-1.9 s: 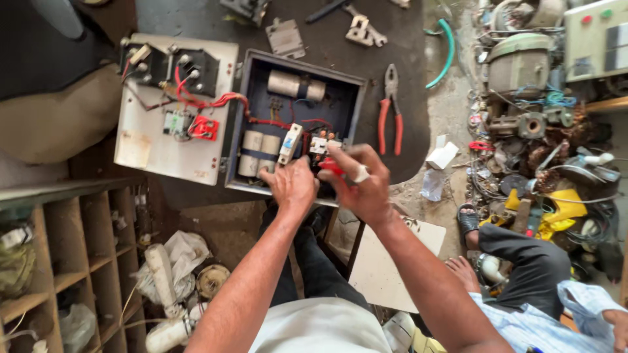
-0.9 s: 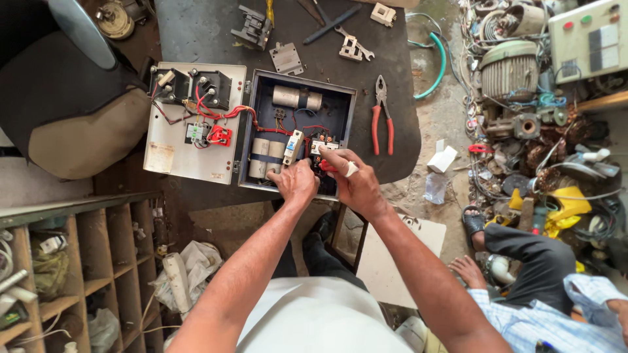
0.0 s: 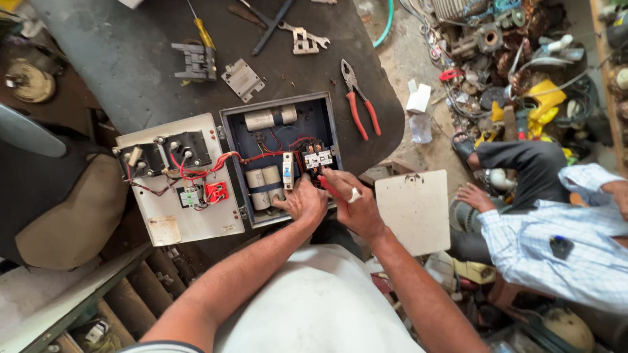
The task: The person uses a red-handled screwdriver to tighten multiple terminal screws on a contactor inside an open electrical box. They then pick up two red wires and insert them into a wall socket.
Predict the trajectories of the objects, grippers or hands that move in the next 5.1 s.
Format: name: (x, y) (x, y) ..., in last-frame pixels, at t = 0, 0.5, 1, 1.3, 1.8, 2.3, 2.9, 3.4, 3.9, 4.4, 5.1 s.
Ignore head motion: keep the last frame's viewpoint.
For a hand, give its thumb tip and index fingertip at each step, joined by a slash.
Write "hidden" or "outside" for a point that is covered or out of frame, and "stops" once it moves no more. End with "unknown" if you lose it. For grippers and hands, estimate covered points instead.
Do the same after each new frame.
red-handled screwdriver: (325, 182) (322, 183) (338, 176) (522, 170) (437, 167) (404, 176) (343, 167) (322, 166) (325, 149) (320, 169) (319, 170)
left hand: (326, 191)/(311, 182) (324, 193)/(311, 182) (315, 196)/(309, 182) (311, 194)/(307, 181) (304, 189)/(299, 179) (321, 191)/(310, 188) (312, 183)/(310, 173) (318, 175)/(313, 179) (316, 174)/(314, 173) stops
right hand: (333, 189)/(326, 170) (327, 193)/(324, 175) (335, 180)/(354, 162) (514, 158)/(567, 167) (427, 171)/(457, 156) (399, 184)/(424, 160) (340, 170)/(347, 150) (328, 155)/(313, 152) (316, 163)/(336, 150) (335, 169)/(315, 159) (329, 169)/(314, 162)

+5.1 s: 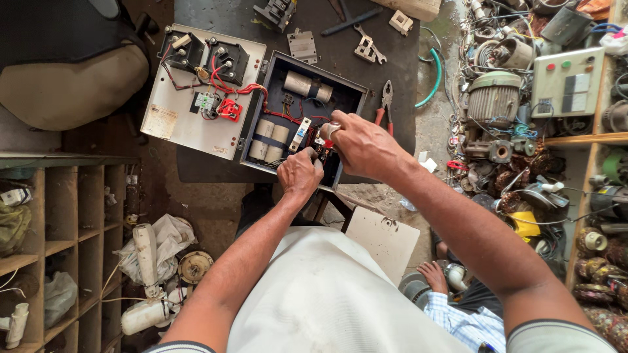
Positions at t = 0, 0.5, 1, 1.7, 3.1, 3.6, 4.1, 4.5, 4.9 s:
red-handled screwdriver: (329, 143) (328, 142) (336, 144) (337, 150) (336, 147) (329, 145) (328, 152) (325, 153) (337, 161)
left hand: (316, 162)/(314, 157) (317, 161)/(315, 155) (318, 160)/(316, 156) (317, 156)/(310, 146) (318, 156)/(311, 147) (319, 158)/(312, 150) (311, 155)/(322, 136) (309, 157)/(320, 147) (308, 152)/(318, 142)
right hand: (338, 147)/(328, 134) (336, 144)/(330, 131) (334, 145)/(327, 126) (335, 159)/(339, 123) (337, 150)/(334, 120) (335, 150)/(327, 122) (340, 171)/(344, 169) (331, 176)/(334, 177) (343, 171)/(351, 172)

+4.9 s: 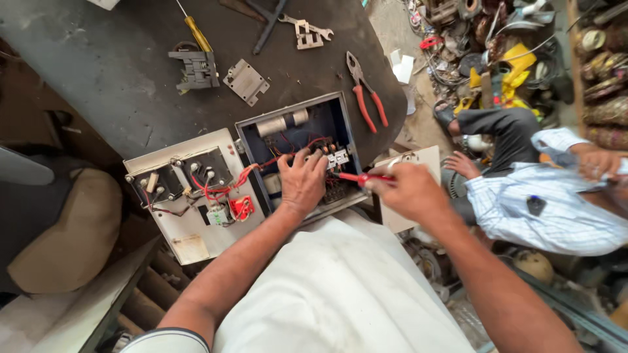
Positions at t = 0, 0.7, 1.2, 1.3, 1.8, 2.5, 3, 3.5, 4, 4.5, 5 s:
red-handled screwdriver: (359, 178) (347, 100) stops
electrical box with hinged lid: (299, 159) (299, 159) (296, 162) (297, 161) (303, 161) (303, 159) (298, 159) (301, 154) (298, 139) (292, 143) (292, 143)
left hand: (319, 169)/(323, 156) (316, 184)/(305, 151) (300, 202)/(290, 194) (300, 203)/(290, 194) (291, 205)/(283, 196) (303, 214)/(302, 202) (287, 200)/(283, 190) (238, 217)/(229, 208) (196, 231)/(180, 233) (185, 244)/(180, 243) (300, 322)/(291, 324)
right hand: (371, 185)/(374, 175) (353, 113)/(358, 86) (344, 193)/(336, 179) (346, 193)/(334, 180) (337, 187)/(345, 178) (360, 210)/(365, 195) (347, 215)/(358, 194) (350, 187)/(346, 168) (359, 142)/(357, 138) (376, 165)/(381, 147) (372, 181)/(362, 173)

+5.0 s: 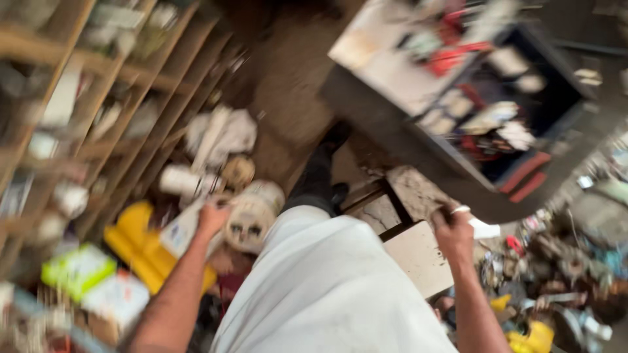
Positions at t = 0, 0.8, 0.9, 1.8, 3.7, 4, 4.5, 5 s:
pair of red wires: hidden (182, 335) (182, 335) hidden outside outside outside outside
left hand: (239, 201)/(230, 193) (250, 275)/(236, 269) (244, 250)/(229, 240) (366, 158)/(377, 147) (350, 230)/(364, 237) (341, 273)/(357, 290) outside (410, 289)/(413, 287)
right hand: (432, 214)/(434, 203) (423, 195)/(416, 185) (426, 222)/(417, 209) (251, 299)/(245, 302) (224, 346)/(216, 343) outside outside outside

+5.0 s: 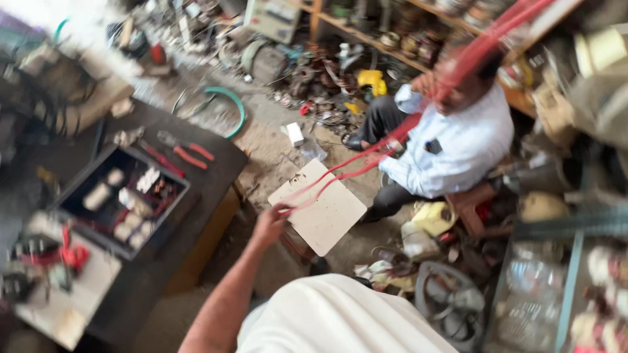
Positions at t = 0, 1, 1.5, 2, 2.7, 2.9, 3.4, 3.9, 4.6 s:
pair of red wires: (392, 140) (308, 222) (293, 275) (269, 296) (242, 240) (235, 251) (210, 267) (198, 240) (254, 237)
left hand: (295, 209)/(296, 205) (320, 238)/(303, 229) (269, 281)/(266, 283) (220, 327)/(221, 315) (225, 309)/(219, 305) (208, 297)/(206, 277) (160, 250)/(170, 249) (172, 230)/(178, 227) (216, 254)/(219, 255)
right hand: (491, 86)/(492, 74) (317, 200)/(320, 194) (296, 275)/(295, 274) (325, 160)/(315, 173) (241, 245)/(234, 256) (233, 239)/(227, 244) (209, 232)/(204, 238) (223, 246)/(219, 240) (262, 185)/(258, 181)

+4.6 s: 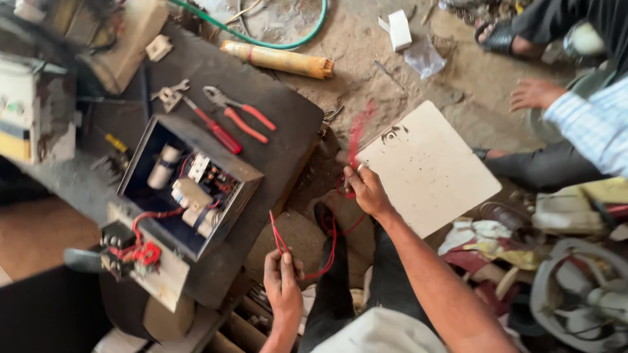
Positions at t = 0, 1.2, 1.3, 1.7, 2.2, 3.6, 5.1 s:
pair of red wires: (331, 240) (333, 244) (331, 247) (331, 251) (326, 262) (297, 265) (234, 198)
left hand: (286, 255)/(291, 253) (275, 254)/(279, 252) (275, 255)/(278, 255) (279, 260)/(282, 258) (279, 261)/(281, 259) (283, 272)/(285, 265) (209, 311)/(212, 311)
right hand: (346, 167)/(341, 154) (304, 176)/(303, 165) (301, 175)/(300, 165) (301, 172)/(299, 165) (300, 170)/(303, 166) (299, 279)/(290, 267) (236, 192)/(241, 186)

